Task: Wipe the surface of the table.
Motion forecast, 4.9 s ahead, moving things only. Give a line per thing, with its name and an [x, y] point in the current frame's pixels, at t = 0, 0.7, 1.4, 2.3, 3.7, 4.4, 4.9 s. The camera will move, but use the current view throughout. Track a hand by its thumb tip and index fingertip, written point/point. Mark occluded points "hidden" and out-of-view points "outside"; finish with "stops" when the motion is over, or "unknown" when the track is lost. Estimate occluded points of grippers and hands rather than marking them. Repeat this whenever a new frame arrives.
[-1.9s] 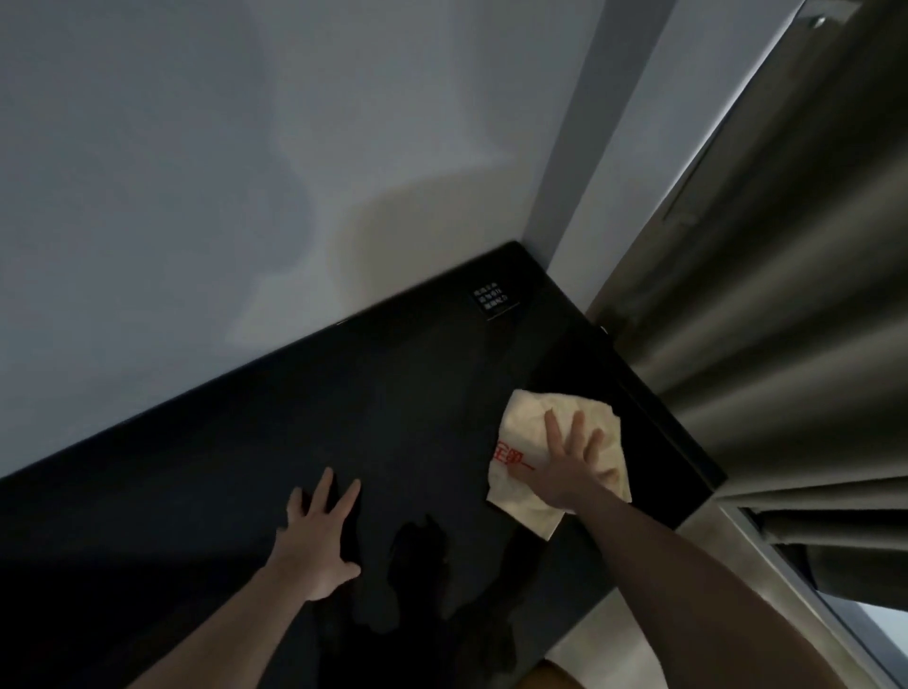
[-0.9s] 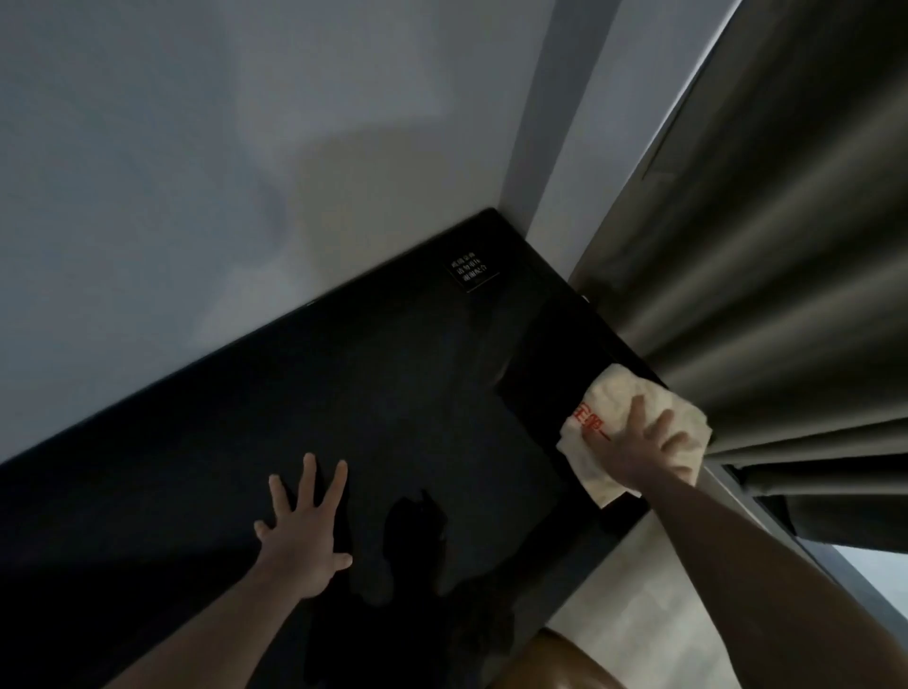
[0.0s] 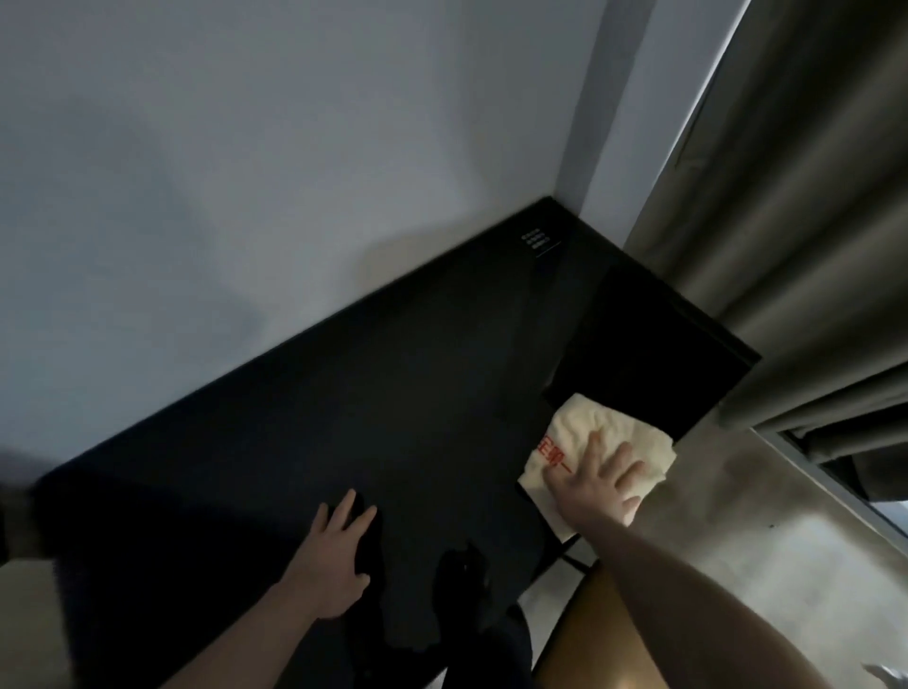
cream cloth with red print: [597, 460] [570, 470] [395, 650] outside outside [334, 650] [370, 627]
left hand: [366, 576]/[370, 502] [276, 652]/[303, 557] outside outside outside/[228, 676] [203, 670]/[237, 629] [222, 668]/[247, 612]
right hand: [541, 466]/[595, 436] [516, 482]/[566, 439] [326, 673]/[396, 603] outside/[336, 687] outside/[367, 621] [289, 681]/[329, 585] [300, 665]/[370, 570]

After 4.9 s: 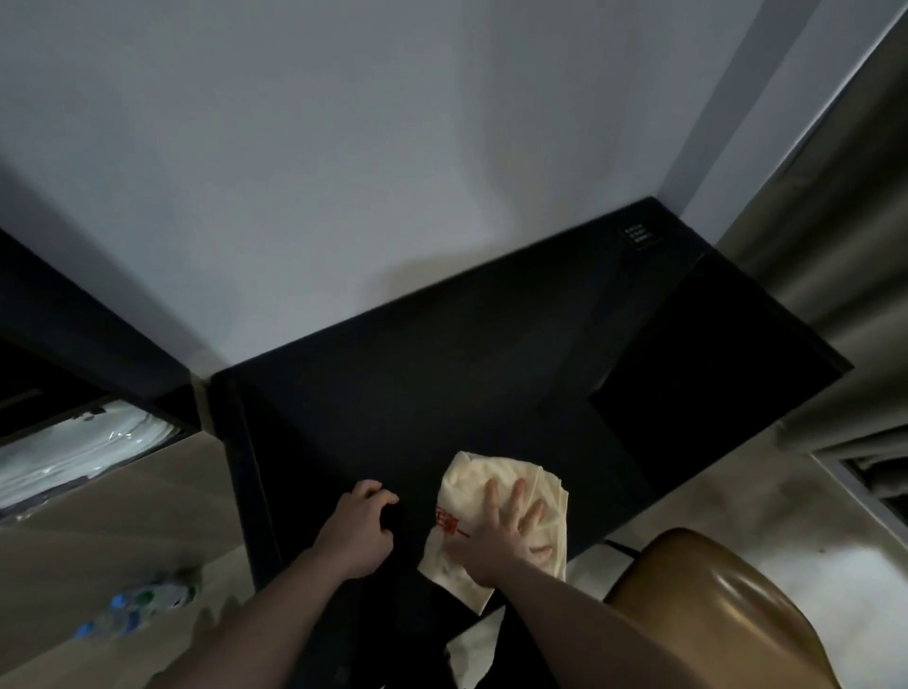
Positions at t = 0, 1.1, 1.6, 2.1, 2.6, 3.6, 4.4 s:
cream cloth with red print: [497, 523] [652, 420] [717, 382] [784, 324] [708, 375] [616, 406] [353, 573]
left hand: [387, 528]/[399, 494] [506, 437]/[508, 408] [544, 389]/[542, 361] [580, 369]/[575, 341] [531, 429]/[528, 394] [428, 501]/[427, 459] [267, 641]/[280, 572]
right hand: [443, 539]/[494, 482] [604, 430]/[647, 392] [671, 384]/[711, 357] [734, 318]/[780, 308] [655, 374]/[694, 357] [563, 417]/[602, 385] [313, 588]/[329, 544]

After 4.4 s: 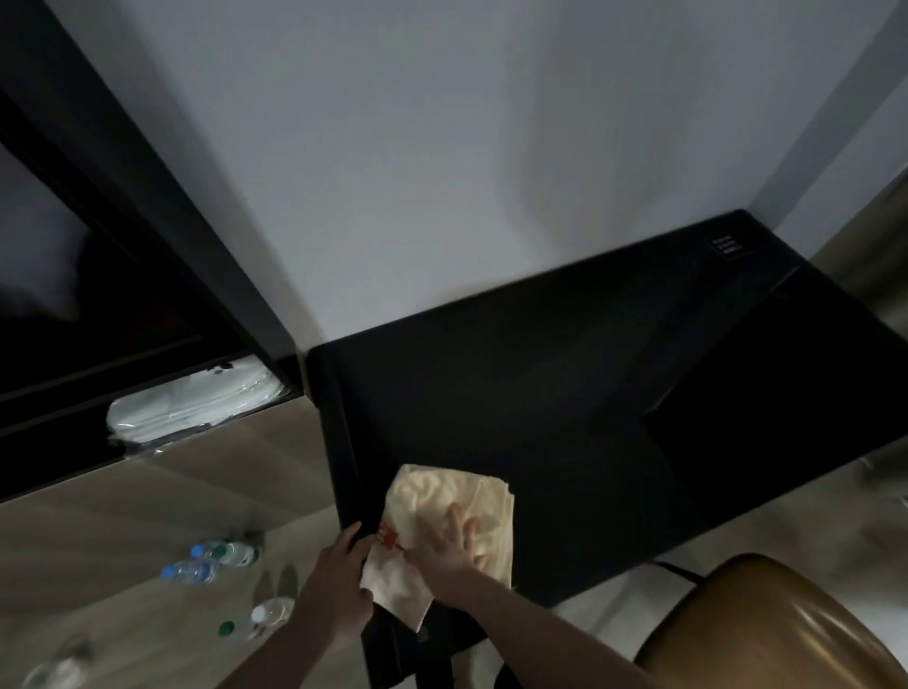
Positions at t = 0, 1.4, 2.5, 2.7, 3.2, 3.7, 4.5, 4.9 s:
cream cloth with red print: [443, 537] [378, 436] [485, 599] [480, 607] [527, 580] [678, 492] [868, 377] [881, 356]
left hand: [365, 586]/[375, 528] [421, 453]/[391, 402] [469, 592]/[475, 561] [417, 587]/[440, 567] [420, 560]/[441, 535] [535, 462]/[547, 443] [671, 355]/[674, 339] [644, 364]/[644, 343]
right hand: [409, 543]/[420, 508] [536, 483]/[546, 440] [558, 606]/[555, 539] [487, 629]/[492, 548] [486, 605]/[520, 529] [625, 487]/[669, 449] [813, 356]/[861, 349] [824, 334]/[870, 329]

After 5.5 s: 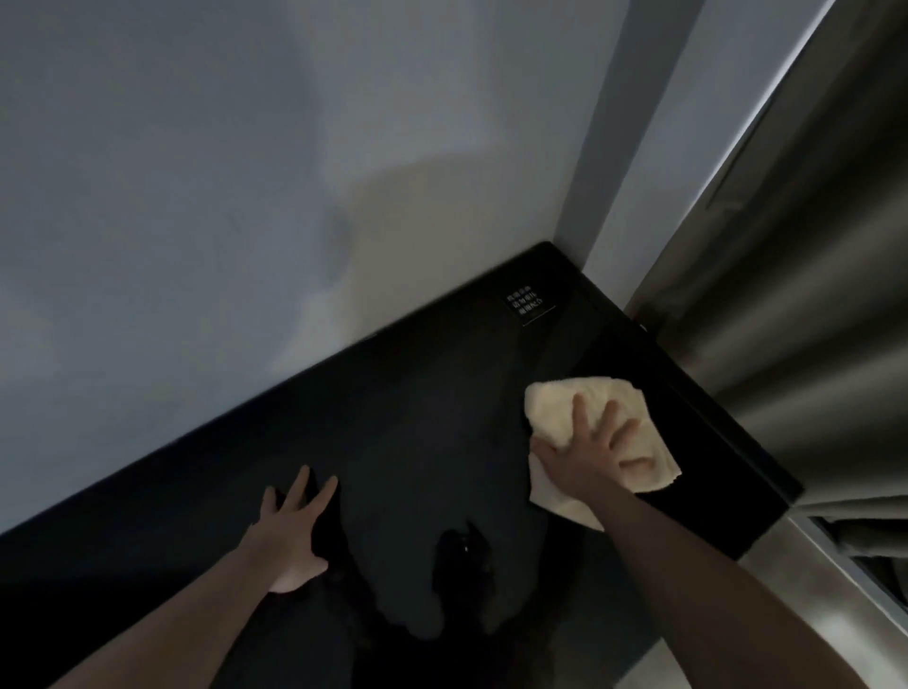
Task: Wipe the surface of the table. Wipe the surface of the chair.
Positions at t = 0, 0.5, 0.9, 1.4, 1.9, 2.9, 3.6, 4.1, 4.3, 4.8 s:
cream cloth with red print: [596, 443] [562, 420] [436, 588] outside outside outside outside outside outside outside
left hand: [321, 564]/[330, 474] [320, 569]/[330, 472] [245, 668]/[268, 566] outside outside outside outside outside outside outside
right hand: [530, 433]/[580, 397] [510, 427]/[537, 386] [389, 631]/[400, 554] outside outside outside outside outside outside outside

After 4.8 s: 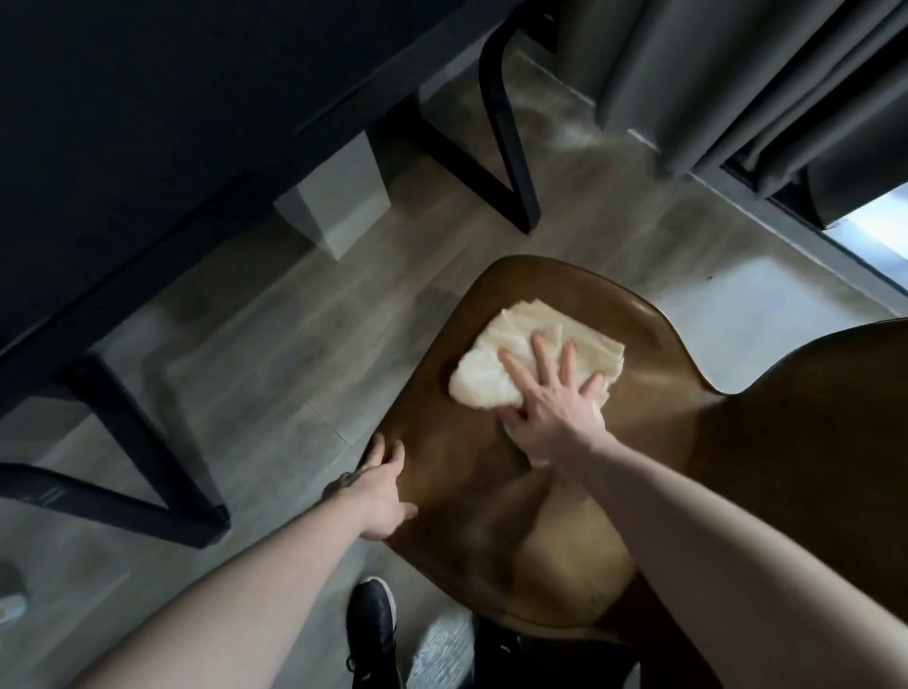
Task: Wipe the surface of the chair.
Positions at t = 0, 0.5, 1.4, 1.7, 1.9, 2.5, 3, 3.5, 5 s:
cream cloth with red print: [538, 367] [635, 407] [521, 380] [518, 432] [535, 495] [524, 364] [628, 390] [554, 546] [548, 503]
left hand: [413, 505]/[397, 441] [414, 508]/[399, 443] [413, 501]/[395, 438] [416, 503]/[399, 445] [414, 502]/[398, 445] [397, 478]/[398, 437] [403, 477]/[398, 438] [391, 487]/[388, 440] [390, 480]/[396, 438]
right hand: [496, 407]/[502, 350] [598, 448]/[604, 396] [471, 410]/[481, 357] [490, 489]/[481, 432] [506, 554]/[496, 493] [470, 405]/[491, 339] [579, 424]/[592, 371] [499, 578]/[521, 517] [493, 533]/[517, 474]

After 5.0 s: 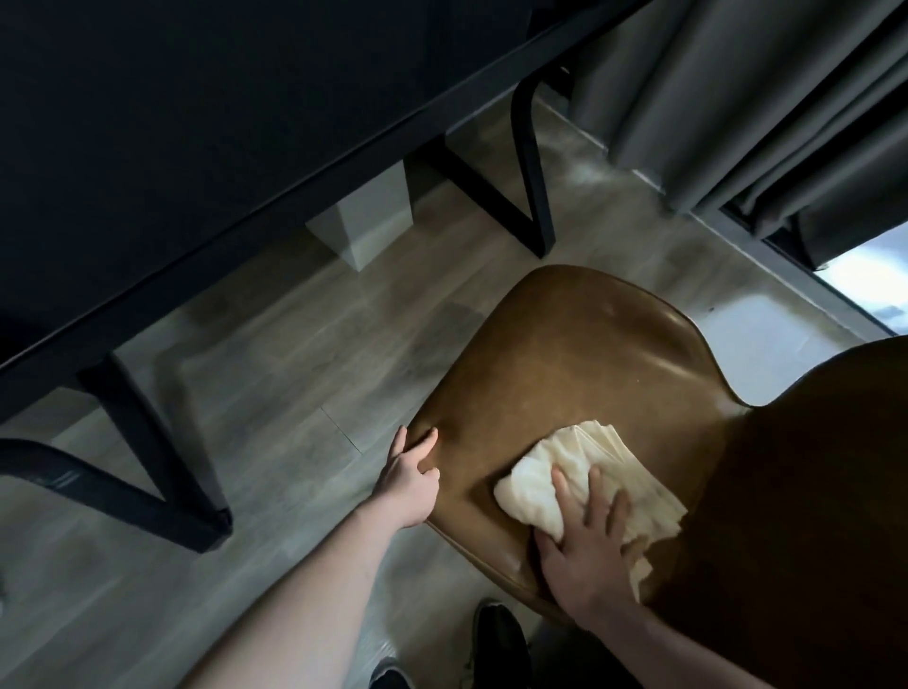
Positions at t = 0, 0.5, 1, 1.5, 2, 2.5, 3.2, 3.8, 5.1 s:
cream cloth with red print: [590, 493] [544, 372] [531, 350] [531, 415] [621, 646] hidden outside outside outside
brown leather chair: [688, 462] [688, 462] [688, 462] [688, 462] [688, 462] [837, 576] [667, 561] [664, 543] [605, 598]
left hand: [432, 467]/[437, 428] [408, 393]/[413, 363] [401, 368]/[394, 348] [447, 537]/[445, 463] outside/[421, 627] outside outside outside outside
right hand: [534, 522]/[558, 465] [500, 401]/[512, 348] [489, 374]/[497, 328] [492, 433]/[494, 406] [669, 636]/[610, 600] unknown

